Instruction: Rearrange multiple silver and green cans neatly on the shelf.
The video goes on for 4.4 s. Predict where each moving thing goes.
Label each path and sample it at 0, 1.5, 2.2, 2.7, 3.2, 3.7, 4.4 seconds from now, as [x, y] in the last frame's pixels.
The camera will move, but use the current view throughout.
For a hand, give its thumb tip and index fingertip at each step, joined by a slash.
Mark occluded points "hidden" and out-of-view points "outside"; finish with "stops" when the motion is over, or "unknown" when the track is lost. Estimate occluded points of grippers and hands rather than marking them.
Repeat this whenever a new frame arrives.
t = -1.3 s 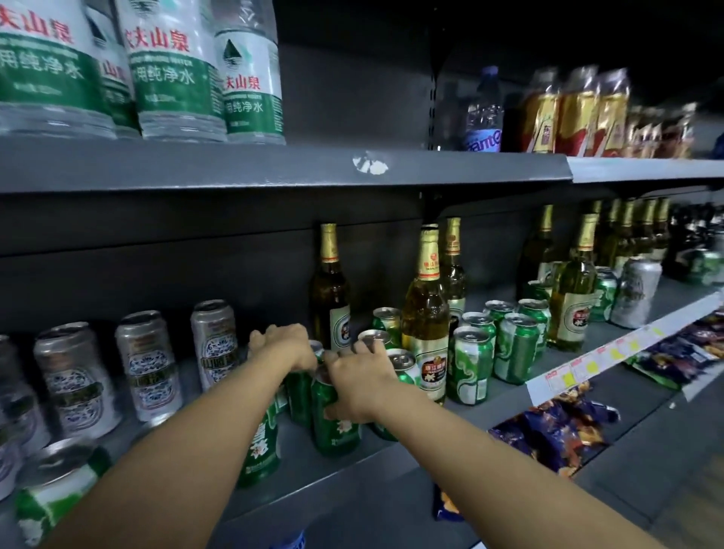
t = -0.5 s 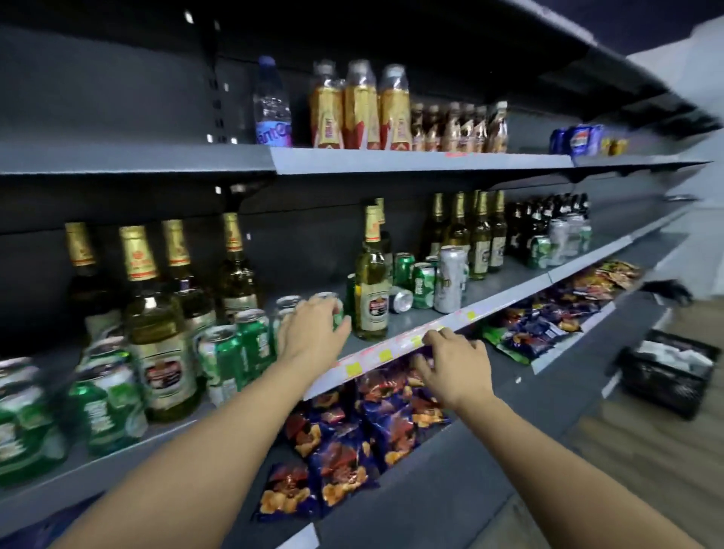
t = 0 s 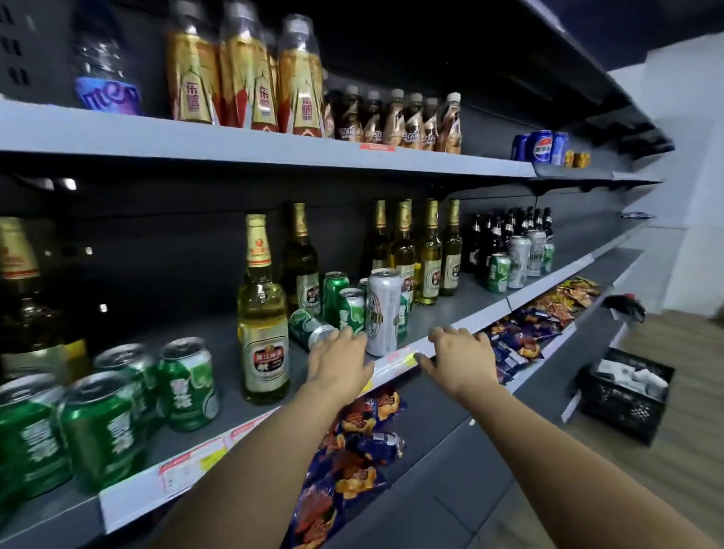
tall silver beer can: [384, 311] [180, 505] hidden hidden hidden hidden hidden
left hand: [373, 355]/[363, 338] outside unknown
right hand: [415, 348]/[431, 336] [103, 541]/[172, 431] unknown

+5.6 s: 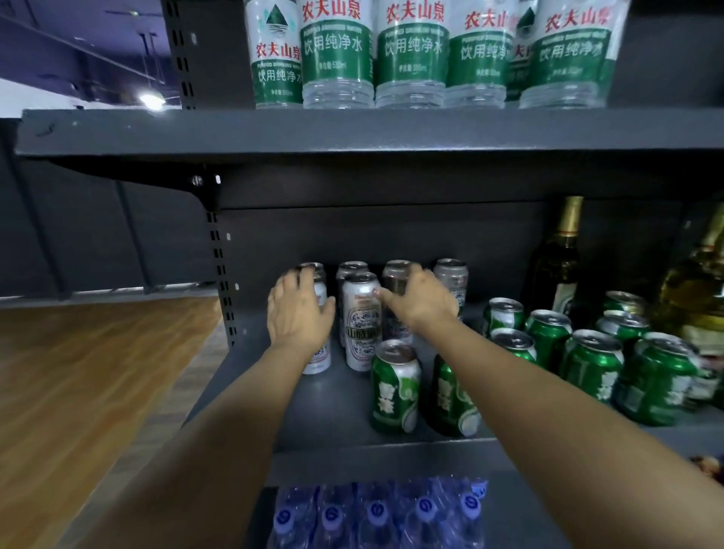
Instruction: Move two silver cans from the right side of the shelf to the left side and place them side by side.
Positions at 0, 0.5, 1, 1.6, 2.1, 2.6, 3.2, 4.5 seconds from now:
left hand: [327, 297]/[306, 270] [597, 370]/[559, 335] outside outside outside outside outside outside
right hand: [374, 286]/[408, 270] [694, 416]/outside outside outside outside outside outside outside

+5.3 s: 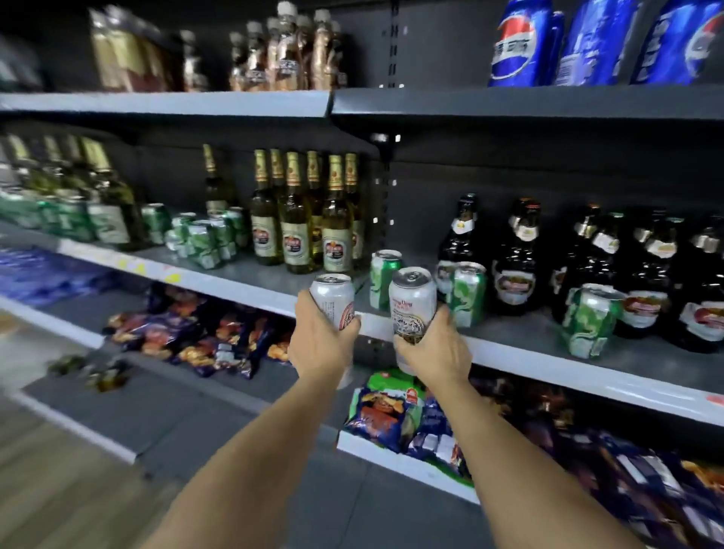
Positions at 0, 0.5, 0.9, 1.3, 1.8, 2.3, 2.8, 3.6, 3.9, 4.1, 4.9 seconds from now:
tall silver beer can: [333, 323] [82, 400] outside outside outside outside outside outside outside [5, 164] [23, 180]
tall silver beer can: [412, 317] [182, 379] [9, 392] outside outside outside outside [16, 162] [30, 177] [29, 177] [35, 186]
left hand: [357, 313]/[321, 300] [107, 389]/[58, 384] outside outside outside outside outside outside outside [4, 154]/[12, 150] [18, 175]/[35, 159]
right hand: [396, 333]/[435, 314] [157, 402]/[203, 370] outside/[29, 378] outside outside outside outside [7, 167]/[24, 170] [19, 182]/[39, 179] [21, 187]/[34, 180] [28, 176]/[51, 171]

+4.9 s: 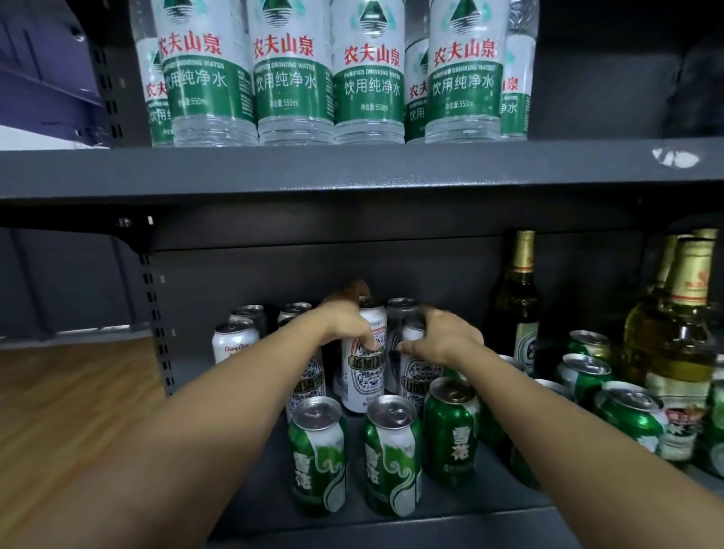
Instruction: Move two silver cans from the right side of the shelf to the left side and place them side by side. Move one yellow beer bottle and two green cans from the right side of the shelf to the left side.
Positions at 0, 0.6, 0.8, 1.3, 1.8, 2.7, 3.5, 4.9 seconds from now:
tall silver beer can: [364, 358] [360, 368] [363, 368] [366, 370] [361, 370] [348, 370] [350, 371] [358, 358]
left hand: [375, 349]/[365, 298] [385, 336]/[346, 319] [367, 338]/[340, 322] [362, 345]/[349, 330] [372, 347]/[373, 314] [355, 347]/[348, 320] [361, 342]/[351, 324] [336, 334]/[316, 297]
right hand: [393, 343]/[415, 317] [394, 341]/[415, 318] [393, 344]/[412, 320] [394, 341]/[412, 320] [396, 339]/[415, 318] [388, 336]/[410, 315] [395, 277]/[421, 285] [345, 330]/[360, 305]

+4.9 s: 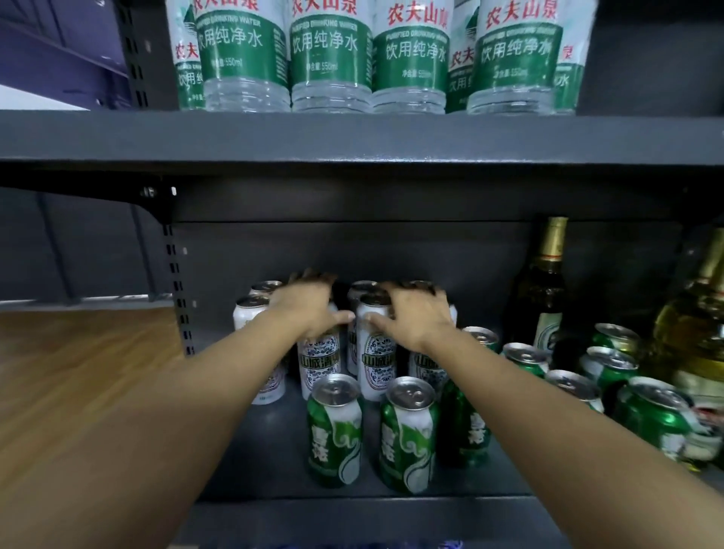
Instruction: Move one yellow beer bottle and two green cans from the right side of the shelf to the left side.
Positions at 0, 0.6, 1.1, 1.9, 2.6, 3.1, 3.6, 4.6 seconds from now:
yellow beer bottle: [704, 362] [704, 362] [688, 359] [720, 371] outside hidden outside outside
left hand: [356, 314]/[336, 276] [468, 320]/[454, 289] [678, 392]/[632, 339] [666, 424]/[625, 350] outside outside outside outside
right hand: [365, 310]/[380, 286] [671, 269]/[690, 257] [672, 320]/outside [712, 355]/outside outside unknown

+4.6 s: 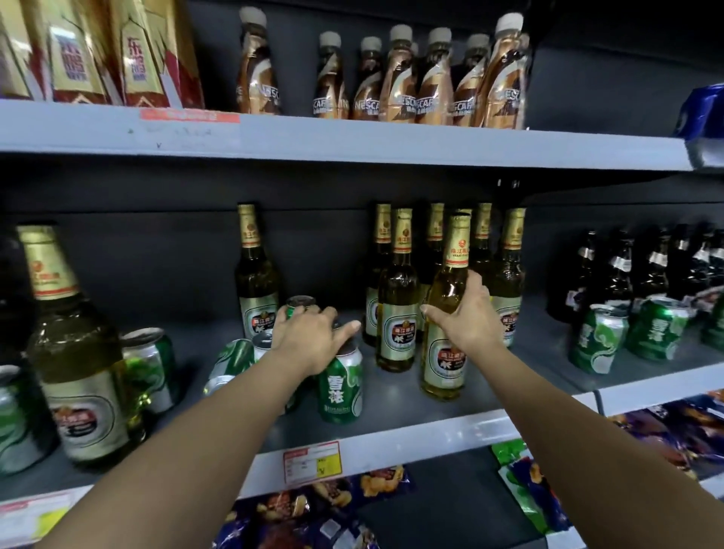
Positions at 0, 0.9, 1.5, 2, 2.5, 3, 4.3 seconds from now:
green beer can: [271, 368] [277, 385] outside outside outside outside outside
green beer can: [340, 381] [334, 381] outside outside outside outside outside
left hand: [355, 321]/[333, 318] [294, 367]/[277, 332] outside outside outside outside outside
right hand: [422, 304]/[464, 271] [309, 361]/[334, 328] outside outside outside outside outside

